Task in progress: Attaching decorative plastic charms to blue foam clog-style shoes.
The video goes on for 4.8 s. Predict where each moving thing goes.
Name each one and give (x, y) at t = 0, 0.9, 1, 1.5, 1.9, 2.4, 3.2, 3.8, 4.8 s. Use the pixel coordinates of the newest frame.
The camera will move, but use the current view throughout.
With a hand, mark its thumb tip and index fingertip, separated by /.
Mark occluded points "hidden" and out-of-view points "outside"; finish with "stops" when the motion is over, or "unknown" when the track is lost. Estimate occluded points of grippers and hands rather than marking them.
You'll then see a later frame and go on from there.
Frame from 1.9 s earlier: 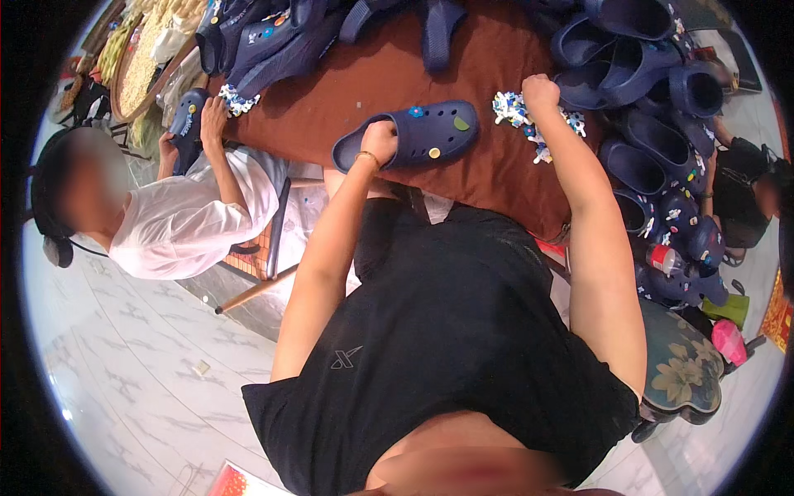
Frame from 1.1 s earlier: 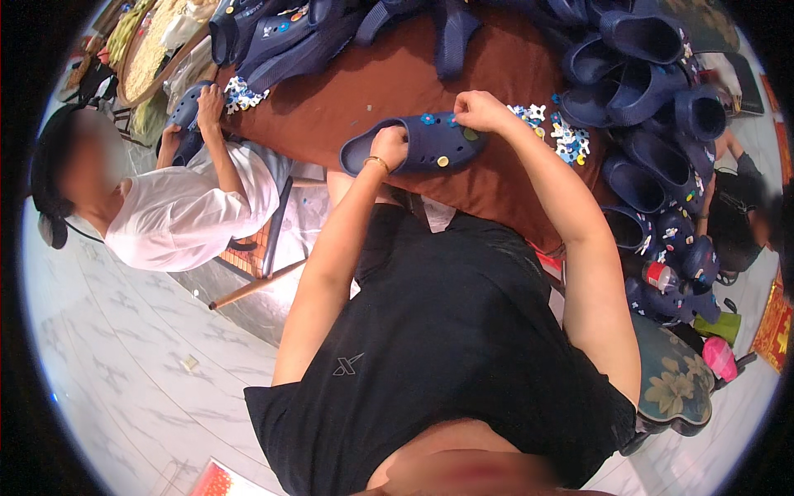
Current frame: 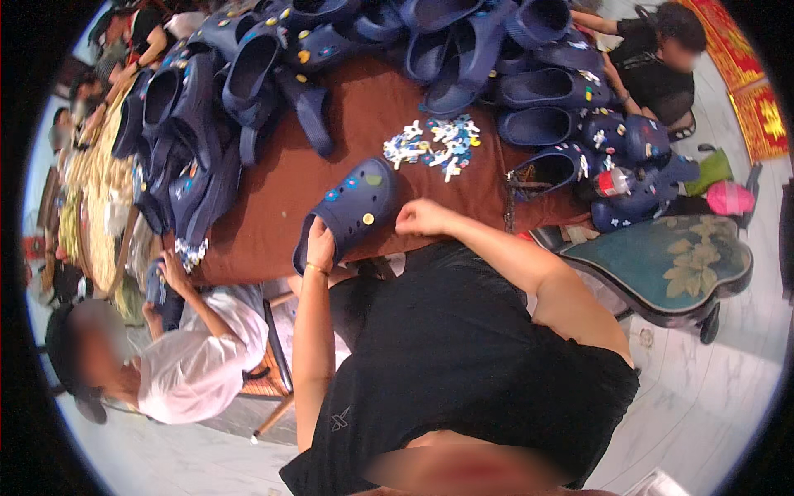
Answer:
navy clog with green leaf charm: (349, 213) outside outside outside stops
navy clog with white character charms: (165, 89) (165, 89) (165, 89) (165, 89) (165, 89) (169, 90) (138, 112) (313, 202) (325, 219)
left hand: (337, 217)/(336, 204) (354, 244)/(343, 228) (356, 251)/(348, 238) (286, 206)/(278, 193) (190, 146)/(175, 146) (157, 120)/(139, 138) (125, 152)/(118, 158) (277, 244)/(268, 233) (337, 214)/(334, 221)
right hand: (396, 231)/(401, 226) outside outside (446, 113)/(442, 108) (383, 215)/(387, 211) (386, 217)/(390, 214) (385, 215)/(389, 213) (382, 211)/(386, 209) (410, 147)/(414, 139)

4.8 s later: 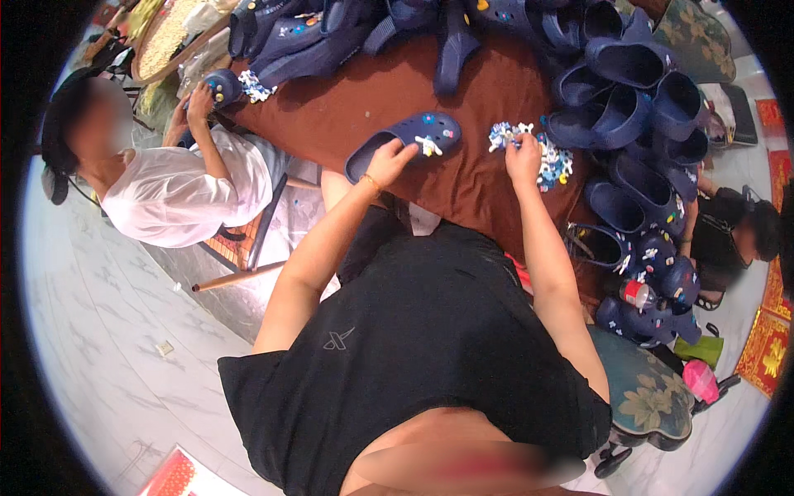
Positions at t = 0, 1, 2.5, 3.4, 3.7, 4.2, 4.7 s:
navy clog with white character charms: (403, 145) (395, 148) (395, 154) (398, 146) (405, 140) (403, 103) (492, 70)
white character charm: hidden (409, 116) (406, 126) hidden hidden (377, 101) (467, 64)
left hand: (415, 148)/(406, 153) (404, 137)/(398, 138) (405, 128)/(409, 129) (410, 123)/(416, 124) (404, 123)/(408, 123) (379, 103)/(397, 96) (446, 109)/(469, 102)
right hand: (511, 142)/(519, 139) (413, 115)/(413, 111) (412, 126)/(411, 122) (410, 124)/(414, 111) (413, 130)/(410, 126) (418, 158)/(435, 127) (453, 122)/(462, 107)

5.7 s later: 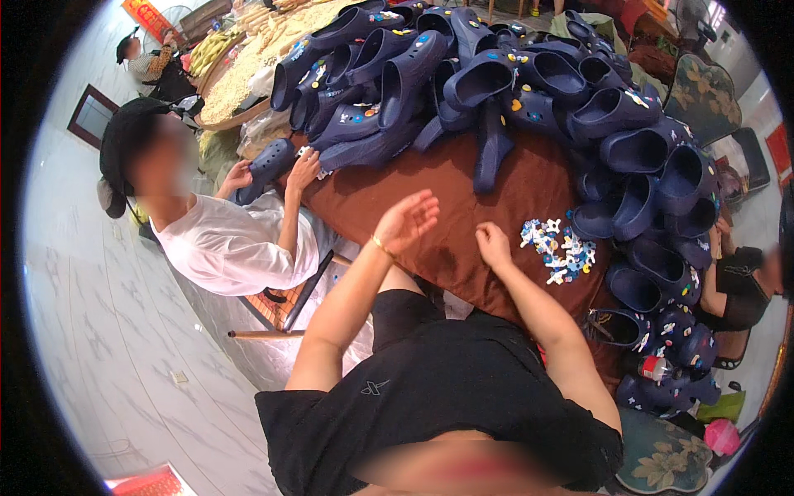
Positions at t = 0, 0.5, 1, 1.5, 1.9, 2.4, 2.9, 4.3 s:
navy clog with heart and flower charms: (412, 77) (416, 63) (408, 149) (450, 253) (457, 251) stops
white character charm: hidden hidden hidden hidden hidden hidden (506, 225) (493, 241)
left hand: (417, 196)/(429, 192) (411, 88)/(396, 78) (395, 186)/(390, 177) (419, 271)/(431, 261) (460, 247)/(466, 249) (484, 255)/(487, 252) (492, 262)/(495, 256) (471, 249)/(471, 246)
right hand: (479, 230)/(480, 228) (475, 241)/(477, 236) (474, 239)/(475, 233) (548, 234)/(550, 228) (540, 242)/(548, 234) (554, 221)/(552, 212) (509, 224)/(512, 221) (556, 230)/(558, 228)

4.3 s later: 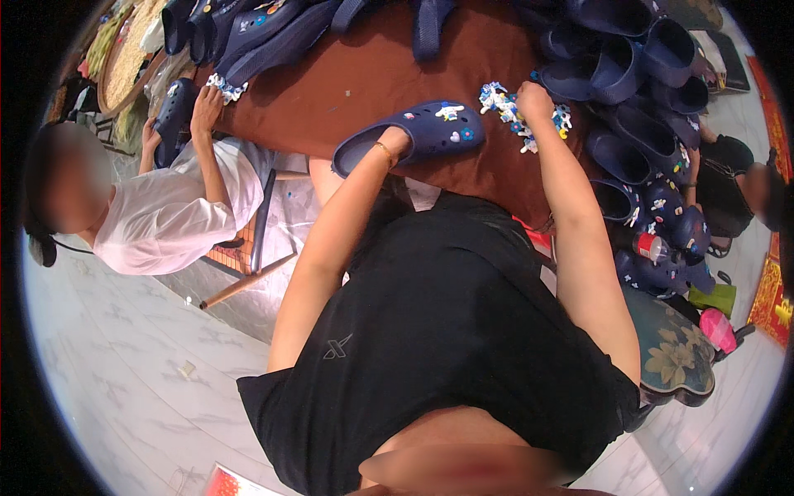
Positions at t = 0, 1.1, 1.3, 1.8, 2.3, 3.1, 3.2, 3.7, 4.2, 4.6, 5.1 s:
navy clog with heart and flower charms: (413, 135) (412, 136) (412, 135) (415, 134) (436, 75) outside stops
white character charm: (449, 112) (452, 112) (450, 112) (448, 113) (416, 37) hidden hidden hidden hidden hidden hidden
small blue charm: hidden (433, 152) (434, 148) (439, 112) (444, 73) hidden hidden hidden hidden hidden hidden
left hand: (424, 125)/(424, 122) (429, 124)/(431, 121) (431, 122)/(433, 120) (436, 126)/(442, 125) (413, 63)/(428, 53) (599, 480)/(649, 467) (620, 459)/(666, 446) (683, 368)/(725, 333) outside/(664, 455) (371, 104)/(365, 70) (319, 47)/(312, 41)
right hand: (520, 93)/(523, 92) (440, 151)/(442, 144) (438, 151)/(440, 139) (435, 151)/(440, 144) (418, 165)/(438, 140) (654, 7)/(644, 8) (648, 13)/(641, 14) (532, 49)/(534, 42) (439, 115)/(439, 107) (434, 131)/(433, 123) (437, 131)/(435, 123)

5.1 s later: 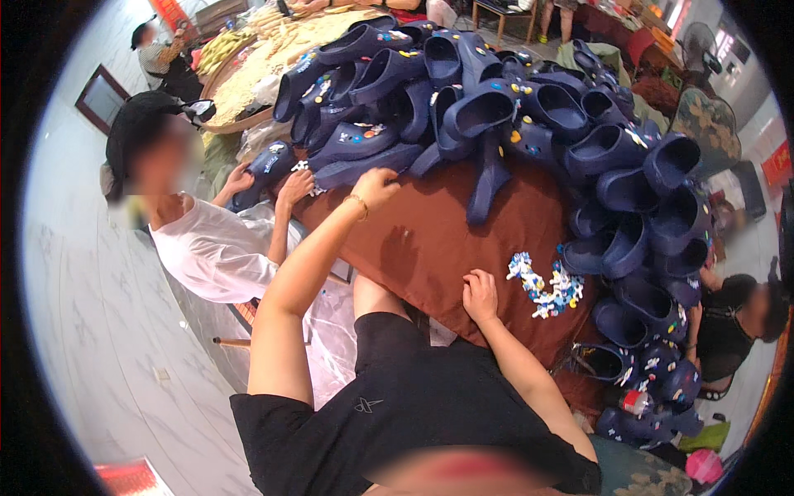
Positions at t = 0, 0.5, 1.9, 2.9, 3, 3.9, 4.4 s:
navy clog with yellow charms: (387, 74) (387, 74) (423, 185) (507, 335) (507, 335) (452, 264) (452, 264)
left hand: (397, 187)/(392, 177) (362, 114)/(355, 84) (361, 264)/(359, 259) (438, 386)/(411, 336) (431, 384)/(403, 322) (428, 284)/(426, 266) (437, 292)/(435, 271)
right hand: (468, 285)/(468, 278) (468, 288)/(468, 280) (467, 281)/(469, 275) (535, 317)/(553, 334) (591, 329)/(580, 341) (470, 302)/(478, 302) (467, 306)/(477, 308)

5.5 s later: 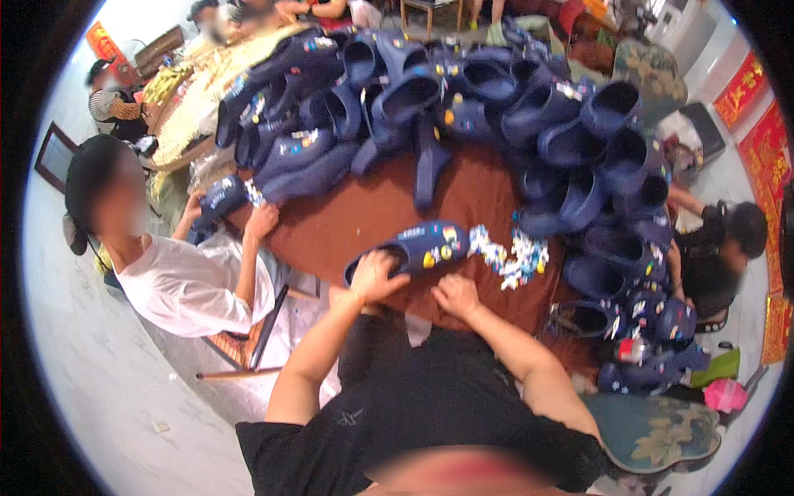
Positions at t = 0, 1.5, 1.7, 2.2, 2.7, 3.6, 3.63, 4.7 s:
left hand: (406, 281)/(395, 261) (429, 269)/(414, 274) (431, 267)/(416, 275) (434, 266)/(421, 271) (434, 265)/(418, 277) stops
right hand: (434, 291)/(445, 291) (462, 240)/(463, 231) (454, 243)/(454, 239) (456, 236)/(456, 222) (448, 240)/(451, 230) (455, 257)/(458, 243) (455, 257)/(458, 244) (449, 260)/(450, 251)

